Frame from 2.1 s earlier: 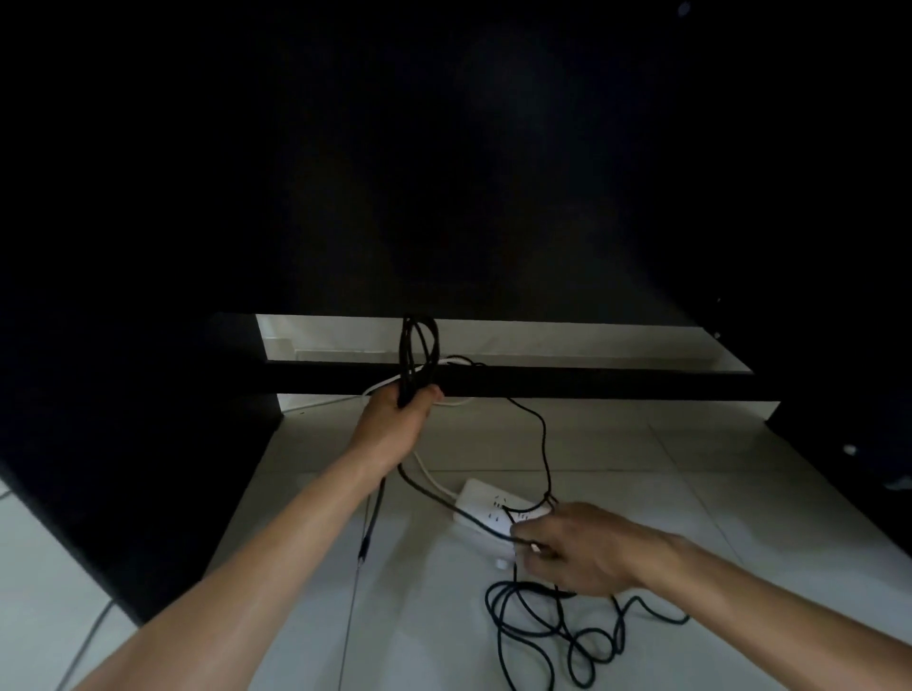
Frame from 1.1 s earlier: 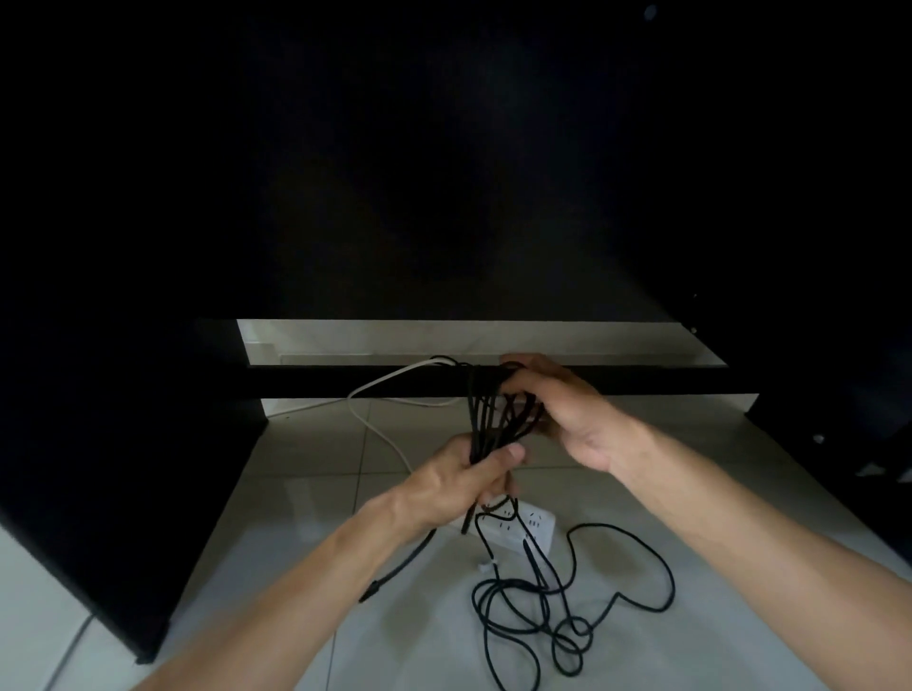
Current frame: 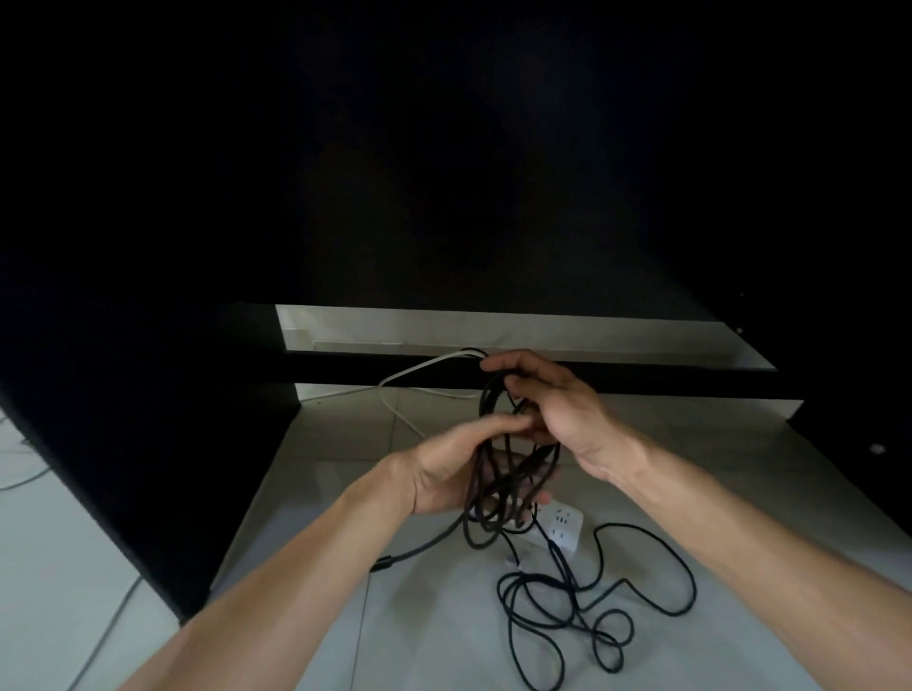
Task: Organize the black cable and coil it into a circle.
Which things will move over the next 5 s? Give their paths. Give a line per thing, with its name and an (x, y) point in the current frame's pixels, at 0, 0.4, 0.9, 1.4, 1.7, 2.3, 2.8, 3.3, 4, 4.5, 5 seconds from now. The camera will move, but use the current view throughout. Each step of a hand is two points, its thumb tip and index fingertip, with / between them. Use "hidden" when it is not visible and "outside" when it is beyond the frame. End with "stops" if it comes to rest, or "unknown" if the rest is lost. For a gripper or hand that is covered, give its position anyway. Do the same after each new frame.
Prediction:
black cable: (499, 467) (489, 405) (391, 361) (454, 379) (482, 390) (453, 384) (475, 407) (482, 403) (420, 371) (459, 409) (495, 406)
left hand: (536, 425)/(555, 447) (537, 410)/(528, 429) (433, 368)/(428, 382) (498, 370)/(515, 384) (528, 407)/(533, 416) (505, 400)/(503, 403) (537, 422)/(540, 405) (524, 403)/(521, 429) (446, 369)/(440, 410) (515, 409)/(509, 426) (530, 418)/(532, 449)
right hand: (512, 377)/(482, 367) (528, 341)/(483, 358) (570, 465)/(574, 472) (510, 360)/(508, 385) (515, 374)/(508, 378) (513, 354)/(508, 371) (497, 384)/(485, 396) (504, 383)/(493, 383) (530, 571)/(537, 592) (494, 384)/(476, 399) (524, 337)/(515, 324)

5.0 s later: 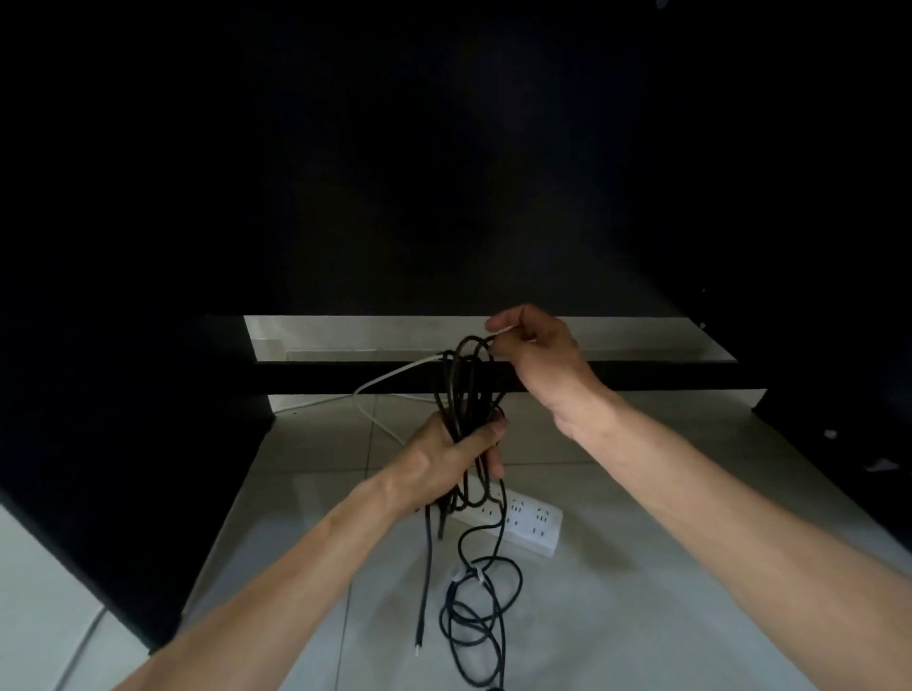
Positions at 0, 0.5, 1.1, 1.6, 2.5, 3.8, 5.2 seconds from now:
black cable: (467, 410) (474, 481) (461, 443) (462, 435) (497, 464) (482, 495) (544, 456)
left hand: (502, 420)/(505, 452) (530, 461)/(515, 480) (516, 466)/(490, 484) (507, 447)/(478, 473) (513, 507)/(519, 518) (502, 536)/(503, 555) (411, 427)/(411, 452)
right hand: (494, 340)/(483, 327) (455, 380)/(462, 381) (478, 403)/(466, 379) (485, 378)/(471, 366) (467, 476)/(450, 474) (520, 438)/(515, 415) (522, 454)/(528, 475)

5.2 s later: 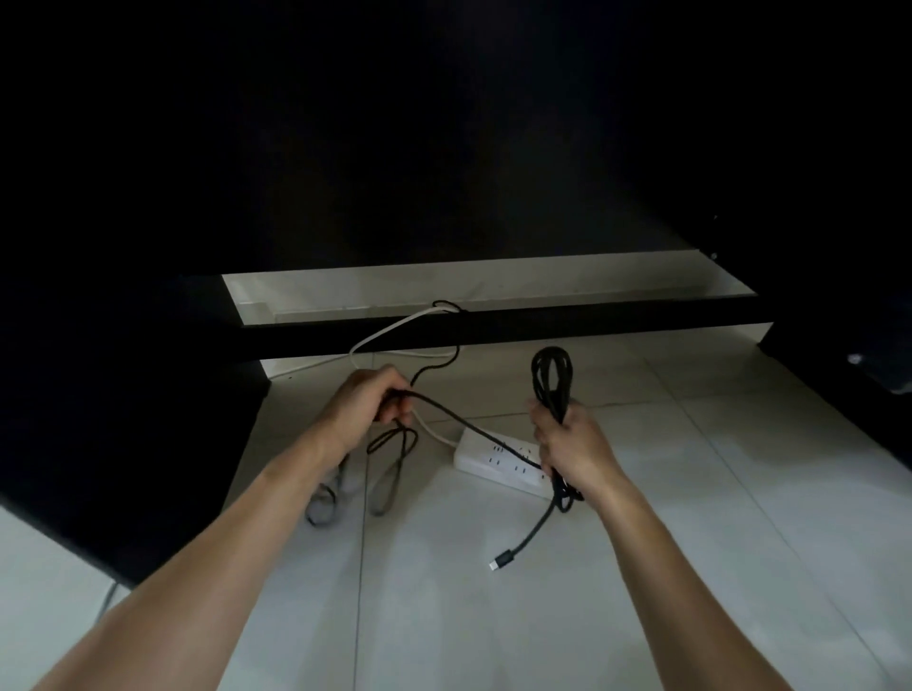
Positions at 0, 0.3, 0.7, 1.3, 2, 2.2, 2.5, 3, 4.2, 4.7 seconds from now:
black cable: (554, 402) (531, 411) (522, 443) (544, 429) (560, 406) (566, 411) (525, 427) (555, 410) (435, 473) (403, 487)
left hand: (411, 380)/(414, 407) (452, 408)/(472, 420) (463, 425)/(472, 442) (423, 416)/(422, 427) (432, 450)/(443, 437) (430, 439)/(425, 419) (435, 418)/(450, 410) (460, 437)/(465, 443) (442, 400)/(449, 412) (434, 423)/(436, 439)
right hand: (530, 402)/(537, 422) (503, 413)/(499, 418) (497, 415)/(477, 441) (509, 422)/(507, 435) (521, 386)/(526, 400) (534, 379)/(524, 384) (493, 430)/(478, 428) (523, 384)/(525, 409) (491, 461)/(485, 454) (456, 453)/(488, 453)

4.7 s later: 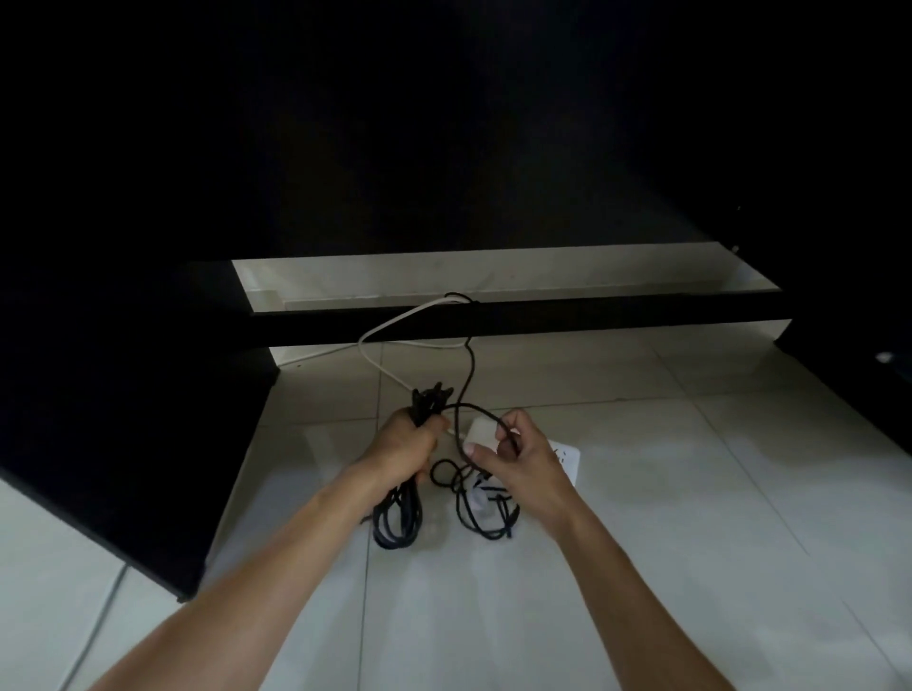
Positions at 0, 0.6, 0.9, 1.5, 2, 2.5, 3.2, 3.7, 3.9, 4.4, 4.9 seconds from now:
black cable: (410, 477) (425, 492) (442, 508) (502, 512) (507, 500) (529, 450) (561, 410) (546, 409) (521, 415) (475, 410) (446, 431)
left hand: (442, 414)/(443, 430) (501, 429)/(486, 453) (504, 458)/(512, 464) (569, 485)/(526, 396) (555, 485)/(516, 392) (549, 471)/(516, 382) (422, 445)/(433, 445) (550, 389)/(515, 308) (553, 451)/(532, 389) (507, 408)/(512, 413) (464, 373)/(455, 402)
right hand: (464, 445)/(496, 445) (469, 447)/(494, 421) (481, 448)/(507, 409) (515, 414)/(527, 422) (530, 439)/(520, 413) (539, 429)/(524, 421) (605, 408)/(604, 386) (559, 381)/(547, 367) (545, 388)/(528, 371) (493, 364)/(492, 327) (491, 405)/(458, 419)

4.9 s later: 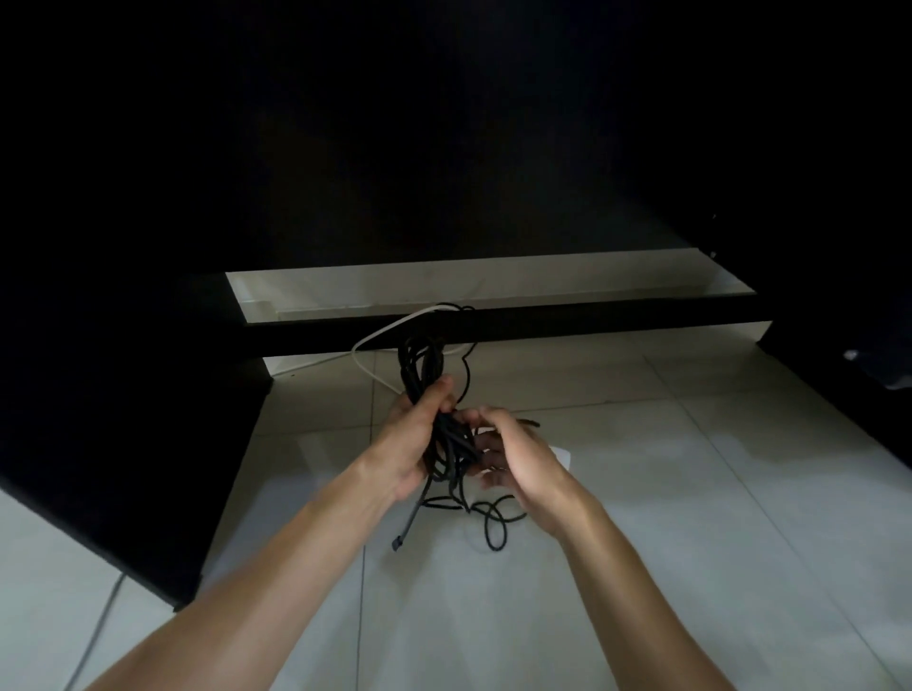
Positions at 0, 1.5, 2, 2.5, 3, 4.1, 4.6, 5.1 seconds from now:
black cable: (439, 435) (397, 428) (382, 418) (403, 410) (394, 398) (403, 395) (383, 377) (377, 398)
left hand: (455, 378)/(448, 405) (413, 369)/(405, 389) (393, 355)/(387, 377) (426, 423)/(415, 415) (421, 354)/(423, 358) (435, 381)/(439, 377) (408, 360)/(420, 355) (402, 371)/(425, 364)
right hand: (482, 408)/(451, 423) (533, 436)/(566, 391) (452, 454)/(438, 466) (547, 421)/(531, 433) (495, 427)/(475, 419) (489, 433)/(484, 433) (493, 446)/(489, 434) (471, 438)/(446, 430)

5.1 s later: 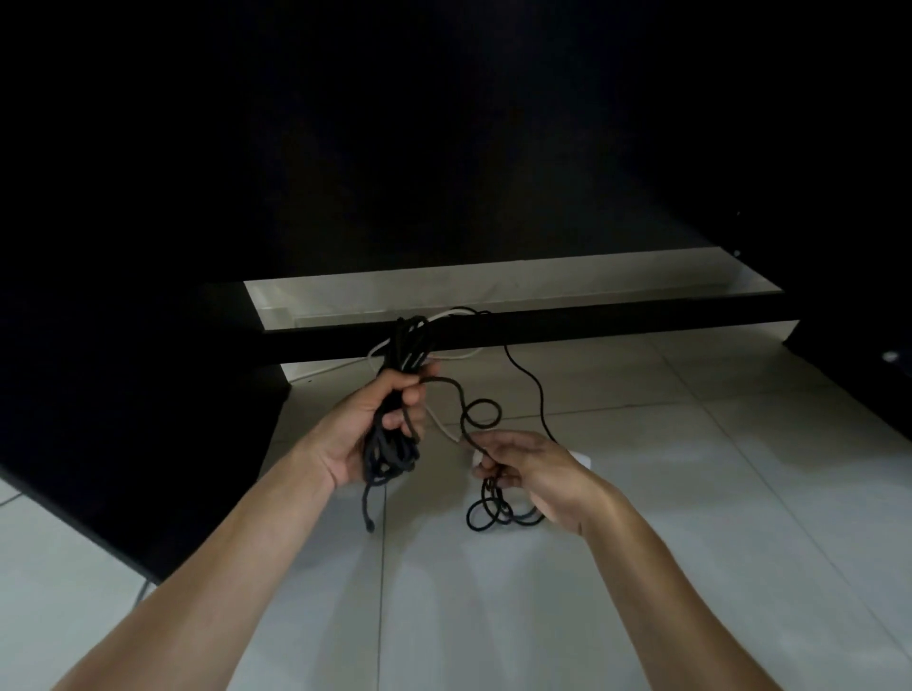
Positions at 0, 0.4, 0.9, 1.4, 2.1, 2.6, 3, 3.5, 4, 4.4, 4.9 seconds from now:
black cable: (395, 406) (387, 413) (397, 383) (435, 408) (442, 409) (452, 418) (408, 424) (357, 376) (381, 401) (356, 393) (427, 435)
left hand: (420, 379)/(442, 371) (416, 384)/(433, 384) (420, 354)/(440, 342) (472, 425)/(469, 433) (484, 412)/(478, 426) (478, 398)/(489, 417) (428, 366)/(420, 394) (371, 338)/(371, 363) (407, 356)/(402, 373) (380, 344)/(376, 360) (463, 407)/(472, 409)
right hand: (489, 445)/(465, 437) (514, 421)/(514, 406) (497, 446)/(473, 425) (504, 392)/(513, 394) (504, 369)/(486, 361) (500, 383)/(501, 378) (480, 527)/(489, 531) (530, 466)/(524, 456) (497, 441)/(478, 428) (475, 474)/(476, 489) (513, 376)/(523, 376)

